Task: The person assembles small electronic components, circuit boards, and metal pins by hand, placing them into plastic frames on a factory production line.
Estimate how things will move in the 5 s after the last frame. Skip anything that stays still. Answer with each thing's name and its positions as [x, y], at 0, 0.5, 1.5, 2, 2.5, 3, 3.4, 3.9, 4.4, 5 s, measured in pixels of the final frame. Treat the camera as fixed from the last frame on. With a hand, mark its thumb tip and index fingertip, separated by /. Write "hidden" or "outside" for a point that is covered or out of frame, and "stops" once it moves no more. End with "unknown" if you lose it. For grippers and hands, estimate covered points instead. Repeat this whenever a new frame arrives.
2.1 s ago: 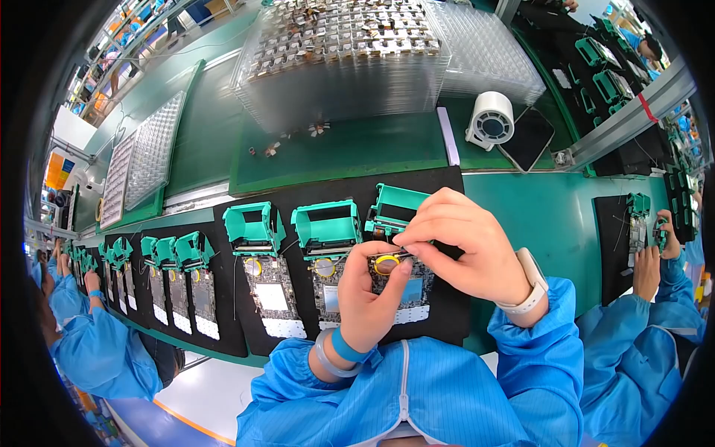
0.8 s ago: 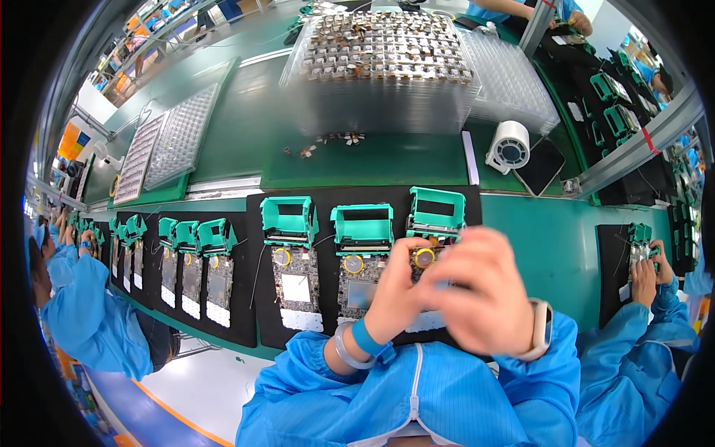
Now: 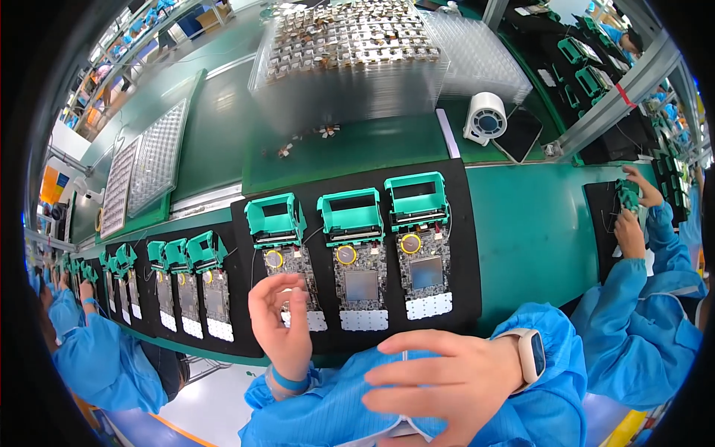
black foam mat: [357, 263] [363, 266] [572, 254] stops
circuit board with green frame: [284, 259] [295, 270] [538, 212] stops
circuit board with green frame: [357, 263] [367, 263] [565, 223] stops
circuit board with green frame: [422, 248] [429, 247] [585, 239] stops
clear plastic component tray: [349, 39] [349, 39] [349, 39] [349, 39] [335, 34] [331, 32] [338, 33] [341, 30] [320, 56] [308, 251]
left hand: [298, 294]/[284, 278] [255, 290]/[254, 278] [329, 263]/[326, 244] [303, 133]/[297, 106] [308, 126]/[295, 89] [304, 125]/[279, 85] [302, 126]/[281, 88] unknown
right hand: [396, 438]/[361, 398] [466, 249]/[467, 234] [581, 188]/[585, 170] [345, 75]/[353, 73] [345, 59]/[354, 60] [357, 53]/[350, 38] [387, 53]/[374, 27] [386, 48]/[371, 26] [404, 70]/[374, 39] [414, 213]/[390, 200]

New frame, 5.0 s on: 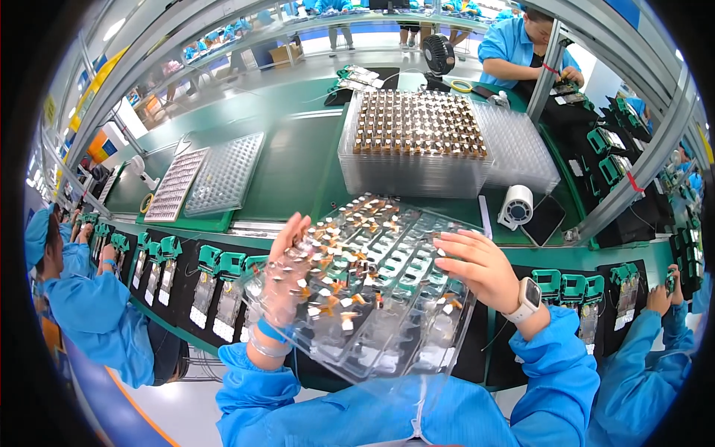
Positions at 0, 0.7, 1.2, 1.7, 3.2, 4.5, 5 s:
black foam mat: [391, 324] [391, 324] [391, 324] [391, 324] [391, 324] [392, 320] [453, 321]
clear plastic component tray: [363, 288] [425, 245] [433, 175] [425, 156] [436, 130] [516, 141] [516, 141]
small flex cable component: hidden hidden hidden hidden hidden [408, 213] [402, 246]
left hand: [296, 247]/[299, 214] [354, 252]/[349, 220] [366, 215]/[358, 200] [368, 228]/[365, 211] [410, 260]/[403, 235] [307, 316]/[301, 302] [393, 315]/[380, 305]
right hand: [452, 274]/[437, 260] [479, 234]/[474, 214] [482, 204]/[477, 197] [482, 183]/[476, 184] [492, 185]/[494, 162] [413, 227]/[412, 220] [408, 251]/[404, 243]

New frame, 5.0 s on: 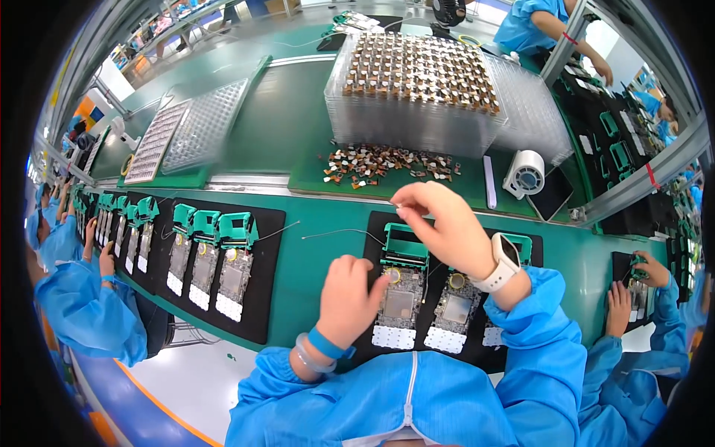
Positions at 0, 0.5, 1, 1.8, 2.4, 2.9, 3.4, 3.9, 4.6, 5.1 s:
circuit board with green frame: [401, 287] [396, 273] [394, 269] [392, 275] [396, 271] stops
circuit board with green frame: [456, 302] [456, 302] [456, 302] [456, 302] [456, 302] [456, 302] [457, 283] [454, 274] [446, 283] [448, 278]
small flex cable component: [398, 206] [405, 236] [399, 252] [401, 262] [400, 249] hidden hidden hidden hidden hidden
small flex cable component: hidden hidden hidden hidden [448, 176] [447, 194] [462, 246] [462, 260] [456, 270] [457, 265]
left hand: [382, 282]/[369, 271] [403, 275]/[393, 260] [399, 276]/[394, 258] [397, 275]/[389, 263] [399, 261]/[389, 254] [431, 278]/[415, 261] [462, 289]/[450, 269] [457, 283]/[452, 265] stops
right hand: [404, 212]/[401, 202] [415, 240]/[409, 229] [411, 258]/[406, 250] [410, 272]/[400, 251] [445, 203]/[449, 178] [451, 199]/[452, 195] [475, 250]/[472, 240] [473, 264]/[470, 255] [465, 276]/[461, 257] [469, 267]/[468, 248]

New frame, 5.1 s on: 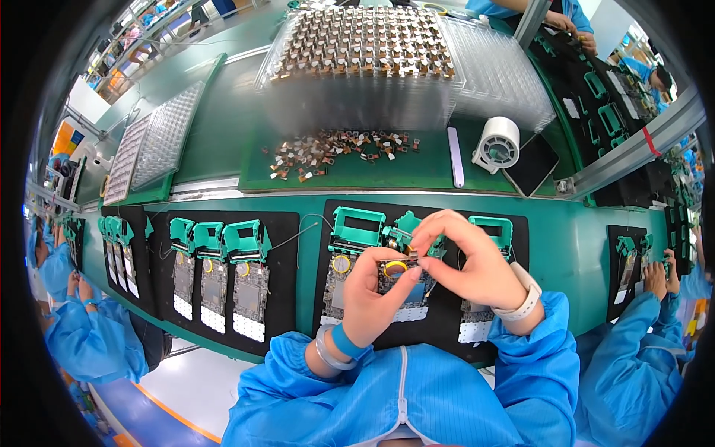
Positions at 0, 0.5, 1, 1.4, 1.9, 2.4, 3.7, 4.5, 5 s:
black foam mat: [227, 279] [227, 279] [227, 279] [227, 279] [227, 279] [227, 279] [227, 279] [227, 279] [242, 276]
circuit board with green frame: [483, 282] [483, 282] [485, 285] [486, 282] [492, 281] [493, 283] [544, 316] stops
small flex cable component: hidden [394, 151] [488, 229] [491, 247] [489, 261] [488, 264] hidden hidden hidden
left hand: [415, 273]/[403, 258] [412, 289]/[402, 264] [475, 300]/[455, 264] [482, 295]/[472, 263] [483, 285]/[480, 267] [485, 286]/[482, 270] [341, 279]/[336, 266] [341, 283]/[337, 256] [173, 271]/[165, 264]
right hand: [425, 260]/[420, 240] [398, 158]/[398, 153] [491, 235]/[492, 225] [498, 253]/[497, 242] [499, 268]/[496, 259] [498, 268]/[493, 259] [605, 386]/[606, 391] [611, 274]/[613, 260] [588, 297]/[592, 279]

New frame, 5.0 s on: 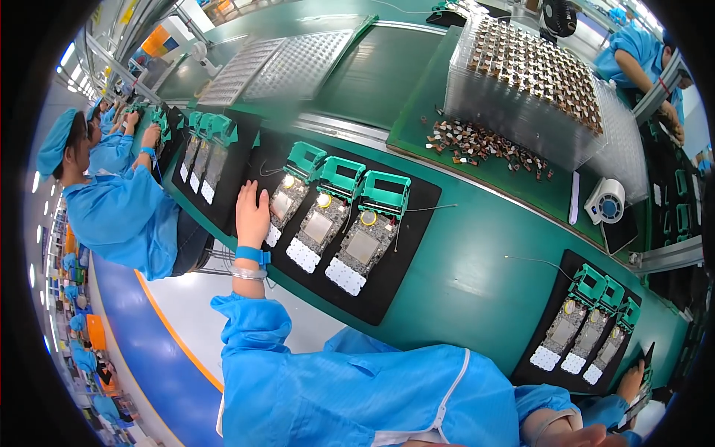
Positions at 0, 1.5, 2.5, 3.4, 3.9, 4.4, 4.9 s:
black foam mat: [333, 223] [428, 270] stops
circuit board with green frame: [288, 194] [387, 230] [372, 213] [378, 224] [395, 234] [381, 224] [382, 223]
circuit board with green frame: [324, 215] [324, 215] [324, 215] [324, 215] [324, 215] [324, 215] [446, 270]
small flex cable component: hidden [483, 147] [385, 202] [395, 214] [408, 213] hidden hidden
small flex cable component: hidden hidden hidden hidden [438, 152] [480, 199] [478, 229]
left hand: [262, 191]/[253, 181] [398, 234]/[378, 217] [388, 230]/[387, 210] [393, 227]/[387, 213] [400, 227]/[395, 213] [384, 212]/[368, 190] [452, 274]/[430, 251]
right hand: [614, 363]/[623, 349] [487, 155]/[491, 147] [405, 217]/[387, 198] [401, 226]/[398, 200] [442, 157]/[446, 149] [484, 204]/[489, 199] [484, 241]/[485, 227]

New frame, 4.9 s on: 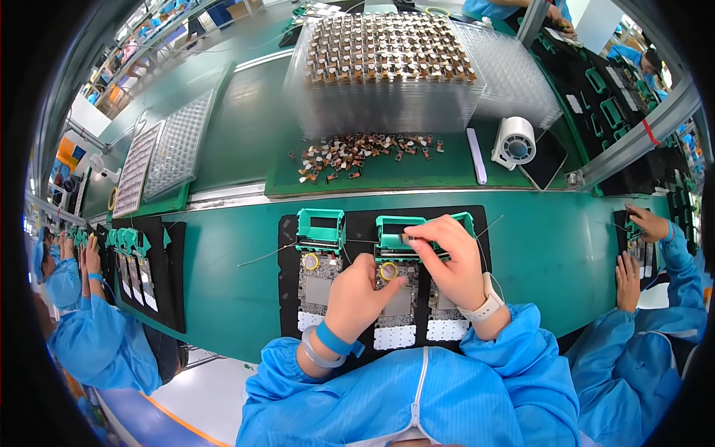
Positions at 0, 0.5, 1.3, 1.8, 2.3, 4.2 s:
circuit board with green frame: [397, 282] [385, 270] [386, 279] [386, 270] stops
small flex cable component: [406, 237] [395, 254] [398, 266] [391, 248] hidden hidden
small flex cable component: hidden hidden hidden [427, 147] [433, 175] hidden
left hand: [403, 282]/[374, 272] [393, 273]/[387, 255] [392, 275]/[385, 266] [389, 265]/[382, 252] [451, 298]/[432, 280] [459, 281]/[453, 264]
right hand: [416, 244]/[411, 232] [407, 261]/[401, 250] [406, 277]/[403, 251] [429, 151]/[429, 148] [435, 174]/[439, 168] unknown

